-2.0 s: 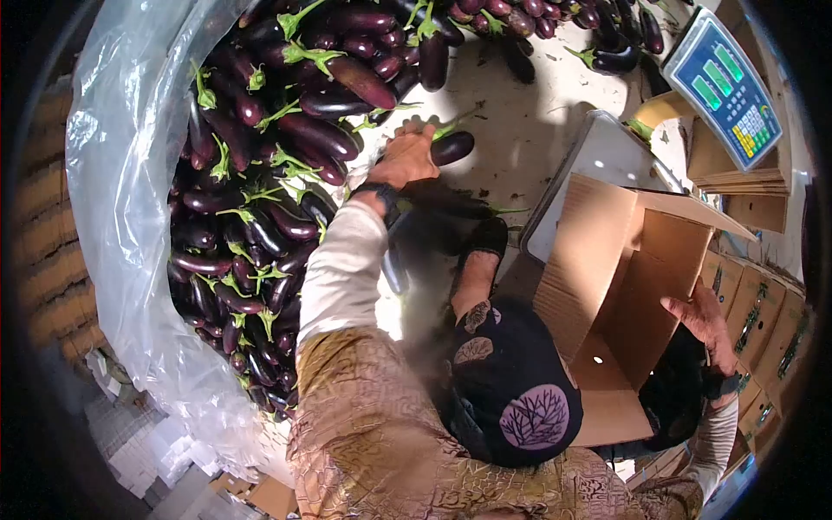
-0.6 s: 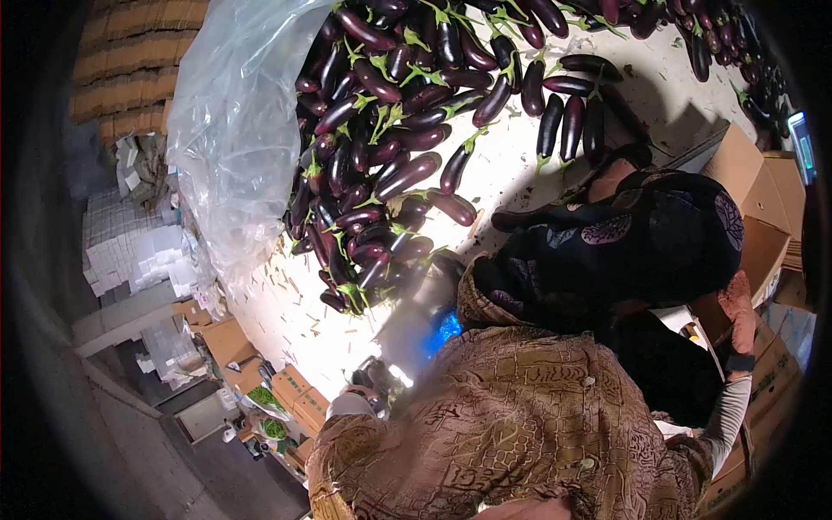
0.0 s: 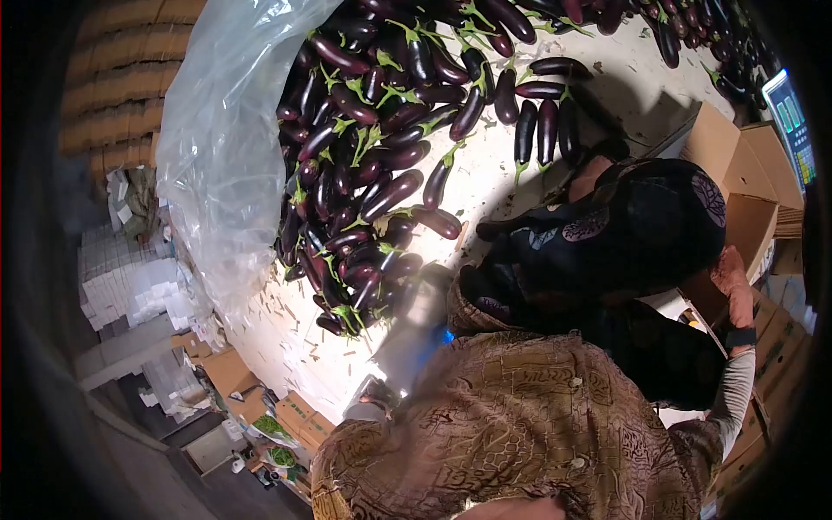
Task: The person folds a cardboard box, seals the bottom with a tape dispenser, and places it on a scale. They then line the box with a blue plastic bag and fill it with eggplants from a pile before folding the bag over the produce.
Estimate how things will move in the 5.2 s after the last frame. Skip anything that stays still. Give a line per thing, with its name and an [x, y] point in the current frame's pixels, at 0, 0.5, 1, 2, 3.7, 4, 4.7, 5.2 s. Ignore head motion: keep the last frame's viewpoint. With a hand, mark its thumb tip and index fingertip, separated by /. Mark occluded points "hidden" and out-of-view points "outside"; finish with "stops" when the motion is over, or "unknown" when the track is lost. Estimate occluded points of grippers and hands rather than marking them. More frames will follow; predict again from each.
open cardboard box: [734, 221] [735, 218] [737, 203] [731, 184] [734, 186] [737, 181] [737, 200] [732, 201]
long purple eggplant: [393, 195] [393, 195] [396, 171] [419, 213] hidden hidden hidden hidden
left hand: [447, 281]/[440, 279] [397, 398]/[397, 398] [429, 153]/[419, 126] [408, 190]/[416, 182] [431, 194]/[413, 190] [459, 221]/[447, 208] [531, 106]/[523, 97] [540, 86]/[526, 83]
right hand: [717, 254]/[713, 254] [718, 247]/[716, 243] [724, 260]/[727, 241] [723, 249]/[714, 231] [720, 252]/[712, 241] [723, 245]/[711, 233] [727, 265]/[733, 243] [725, 281]/[732, 262]

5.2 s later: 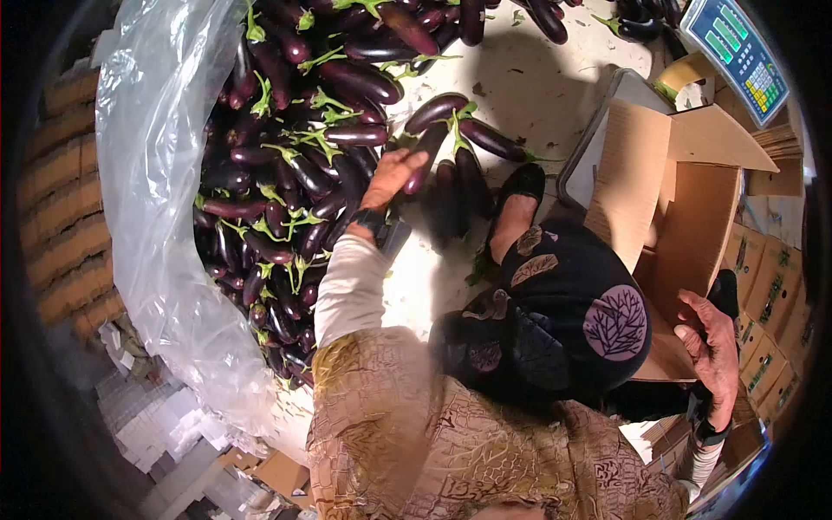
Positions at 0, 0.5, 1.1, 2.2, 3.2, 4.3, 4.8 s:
open cardboard box: [676, 221] [681, 217] [678, 209] [682, 206] [680, 215] [669, 237] [669, 237]
glossy dark eggplant: hidden [394, 219] [381, 182] [407, 159] [407, 159] hidden hidden
left hand: [421, 154]/[408, 153] [382, 228]/[391, 209] [388, 192]/[376, 178] [464, 161]/[465, 142] [356, 227]/[348, 216] [405, 305]/[408, 298] [421, 284]/[423, 277]
right hand: [677, 332]/[687, 297] [664, 336]/[673, 295] [654, 333]/[660, 289] [663, 344]/[672, 308] [630, 385]/[622, 351] [667, 401]/[670, 395] [529, 405]/[532, 410]

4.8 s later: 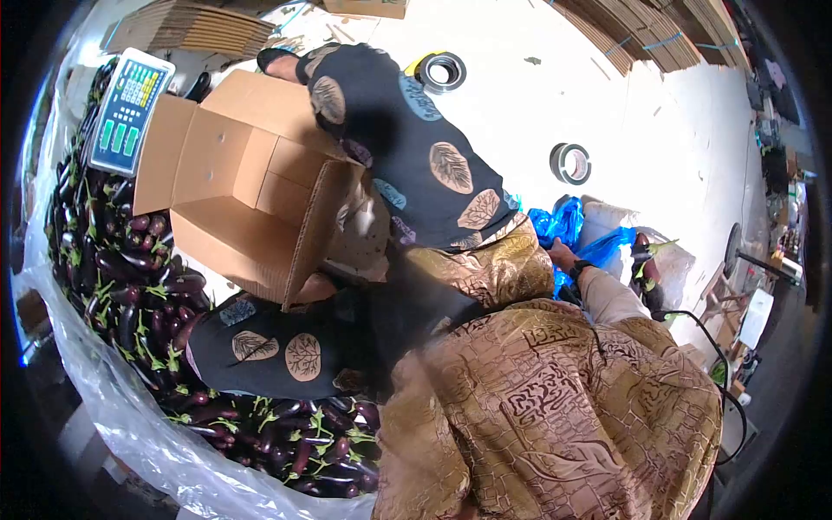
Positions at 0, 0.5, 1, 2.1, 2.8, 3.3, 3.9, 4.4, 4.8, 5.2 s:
blue plastic liner bag: [572, 240] [573, 250] [555, 255] [557, 230] [307, 388] [219, 466] [78, 274] [80, 305] [65, 270] [71, 278]
crumpled bundle of blue plastic bags: [559, 227] [557, 247] [554, 246] hidden [335, 359] [258, 428] [303, 433] stops
left hand: [369, 355]/[369, 350] [366, 359]/[367, 355] [369, 369]/[372, 366] [355, 390]/[361, 383] [329, 395]/[328, 396] [203, 463]/[203, 444] unknown
right hand: [530, 256]/[552, 241] [521, 260]/[530, 250] [531, 254]/[543, 241] [540, 251]/[547, 243] [566, 139]/[559, 138] [189, 330]/[179, 322] [113, 185]/[115, 184] [129, 206]/[146, 208] [119, 169]/[122, 175] [155, 136]/[165, 127]

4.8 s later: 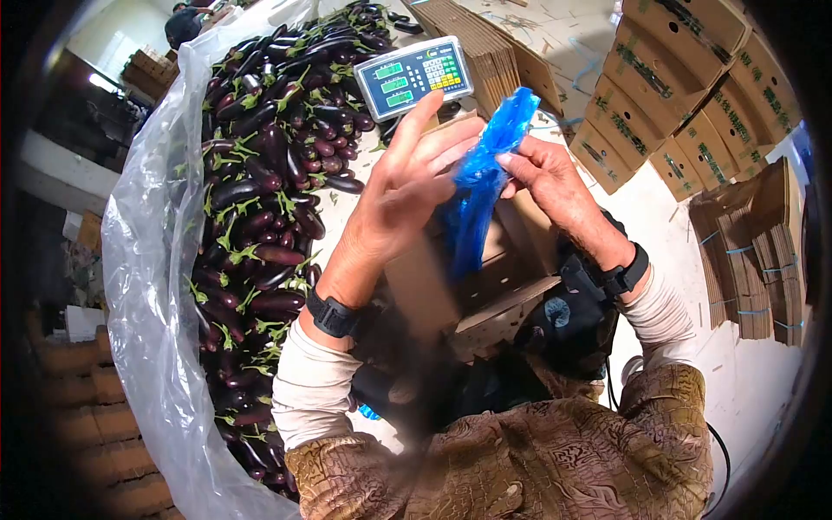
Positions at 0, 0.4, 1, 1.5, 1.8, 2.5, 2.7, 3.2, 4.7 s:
blue plastic liner bag: [484, 175] [468, 172] [497, 222] [493, 230] [475, 263] [499, 295] [468, 268] [490, 296] [462, 207]
left hand: [463, 191]/[447, 96] [419, 156]/[422, 146] [502, 223]/[490, 207] [471, 198]/[482, 202] [368, 155]/[381, 140] [459, 195]/[473, 198] [341, 175]/[354, 173] [321, 184]/[334, 184] [343, 178]/[340, 186]
right hand: [497, 157]/[485, 158] [536, 176]/[540, 176] [505, 206]/[506, 206] [527, 230]/[544, 241] [573, 350]/[578, 346] [490, 263]/[472, 215] [567, 245]/[570, 251] [680, 265]/[678, 267] [482, 107]/[494, 112]

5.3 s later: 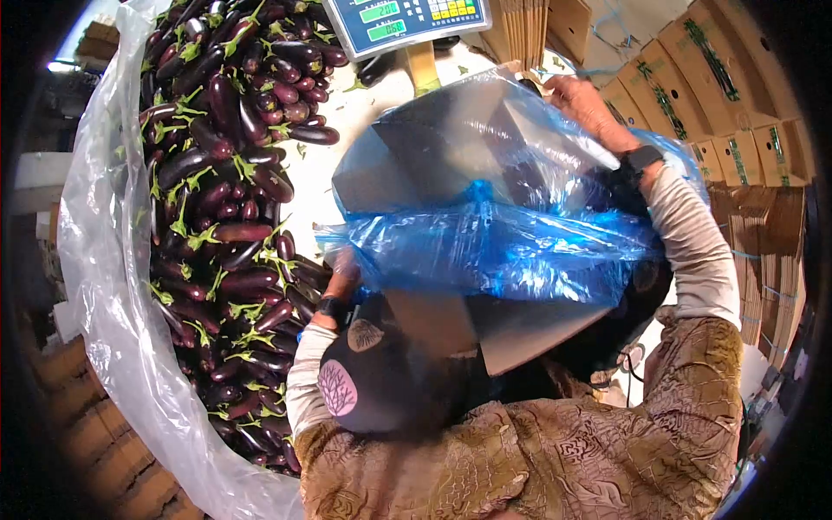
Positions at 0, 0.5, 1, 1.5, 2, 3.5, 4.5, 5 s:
blue plastic liner bag: [494, 201] [512, 225] [528, 279] [510, 288] [490, 248] [457, 239] [463, 235] [481, 239]
left hand: [361, 248]/[365, 248] [321, 281]/[300, 228] [385, 324]/[420, 265] [423, 379]/[439, 367] [462, 372]/[473, 350] [392, 295]/[401, 288] [399, 300]/[398, 295] [410, 272]/[427, 238]
right hand: [546, 95]/[548, 90] [656, 148]/[636, 138] [596, 399]/[595, 336] [611, 366]/[612, 364] [612, 319]/[613, 284] [546, 268]/[578, 239] [469, 205]/[456, 174] [537, 186]/[535, 153]

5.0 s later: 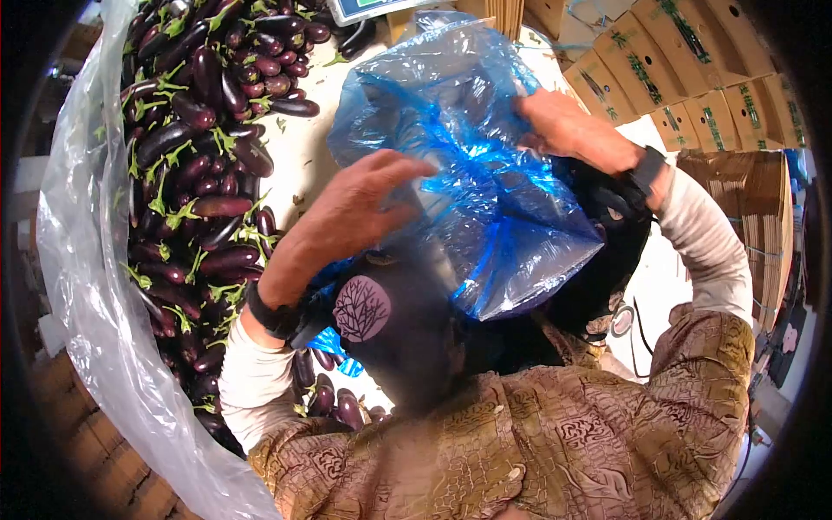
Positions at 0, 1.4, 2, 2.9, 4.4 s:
blue plastic liner bag: [474, 175] [466, 168] [470, 160] [463, 144] [442, 139]
crumpled bundle of blue plastic bags: [331, 347] [331, 347] [331, 347] [313, 320] [309, 339]
left hand: [407, 205]/[424, 169] [411, 151]/[413, 146] [352, 139]/[351, 128] [312, 279]/[306, 273] [214, 276]/[214, 274]
right hand: [525, 130]/[520, 100] [530, 128]/[520, 126] [535, 176]/[521, 158] [482, 172]/[472, 171] [478, 178]/[461, 177]

